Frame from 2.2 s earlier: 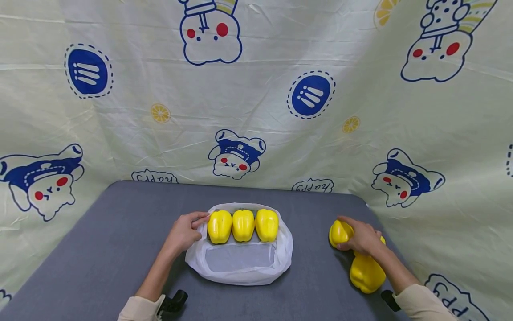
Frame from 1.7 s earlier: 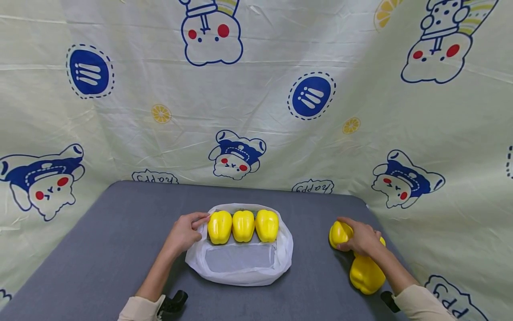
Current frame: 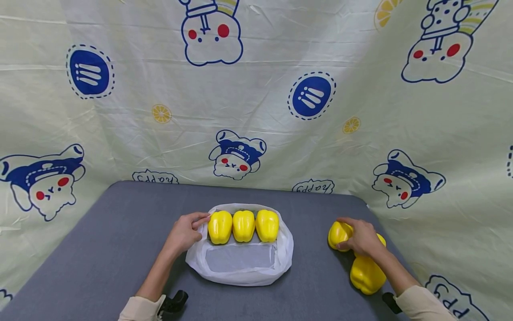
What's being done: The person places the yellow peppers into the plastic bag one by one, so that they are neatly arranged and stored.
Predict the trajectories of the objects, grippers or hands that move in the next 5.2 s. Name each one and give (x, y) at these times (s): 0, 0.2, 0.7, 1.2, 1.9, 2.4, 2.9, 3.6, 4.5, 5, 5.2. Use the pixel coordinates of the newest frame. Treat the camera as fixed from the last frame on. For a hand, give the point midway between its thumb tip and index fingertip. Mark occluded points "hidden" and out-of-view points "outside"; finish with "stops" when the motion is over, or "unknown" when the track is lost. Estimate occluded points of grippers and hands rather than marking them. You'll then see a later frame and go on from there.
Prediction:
yellow bell pepper: (341, 235) (338, 234) (329, 229) (315, 223) (294, 220) (276, 222) (259, 229) (237, 240) (223, 256) stops
right hand: (344, 231) (341, 231) (332, 225) (319, 220) (298, 218) (280, 221) (263, 227) (241, 239) (227, 254) stops

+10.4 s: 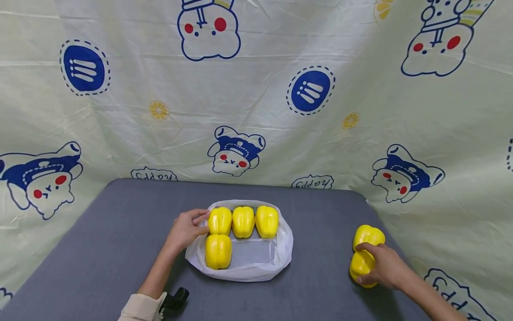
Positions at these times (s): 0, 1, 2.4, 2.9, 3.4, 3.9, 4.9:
yellow bell pepper: (365, 268) (340, 251) (274, 231) (253, 238) (245, 248) (244, 251) (241, 251)
right hand: (363, 262) (342, 246) (278, 228) (258, 235) (250, 246) (249, 249) (243, 250)

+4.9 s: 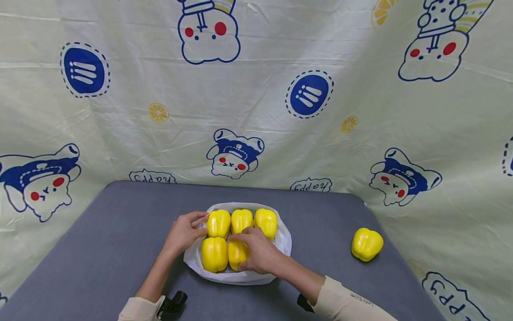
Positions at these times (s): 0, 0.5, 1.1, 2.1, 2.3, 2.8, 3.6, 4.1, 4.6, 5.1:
right hand: (242, 252) (242, 253) (242, 250) (282, 225) (293, 224) (318, 223) (355, 227) (369, 236) (372, 241) (373, 240)

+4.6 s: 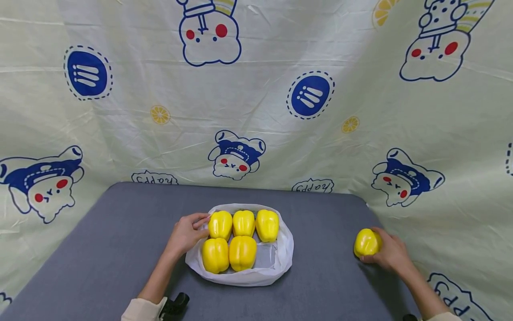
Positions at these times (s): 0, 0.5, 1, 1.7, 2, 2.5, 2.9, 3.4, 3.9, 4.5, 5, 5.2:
yellow bell pepper: (369, 244) (368, 244) (368, 244) (366, 243) (362, 240) (348, 236) (336, 234) (319, 232) (304, 231) (291, 232) (281, 238) (277, 242)
right hand: (374, 242) (375, 241) (376, 241) (373, 239) (369, 237) (353, 234) (341, 232) (323, 231) (309, 229) (297, 231) (287, 235) (283, 240)

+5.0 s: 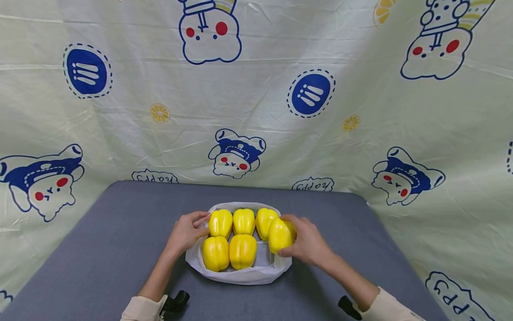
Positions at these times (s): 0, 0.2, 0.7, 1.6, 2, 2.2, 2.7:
yellow bell pepper: (281, 236) (277, 241) (272, 246) (271, 252) stops
right hand: (287, 234) (283, 238) (278, 245) (276, 252) stops

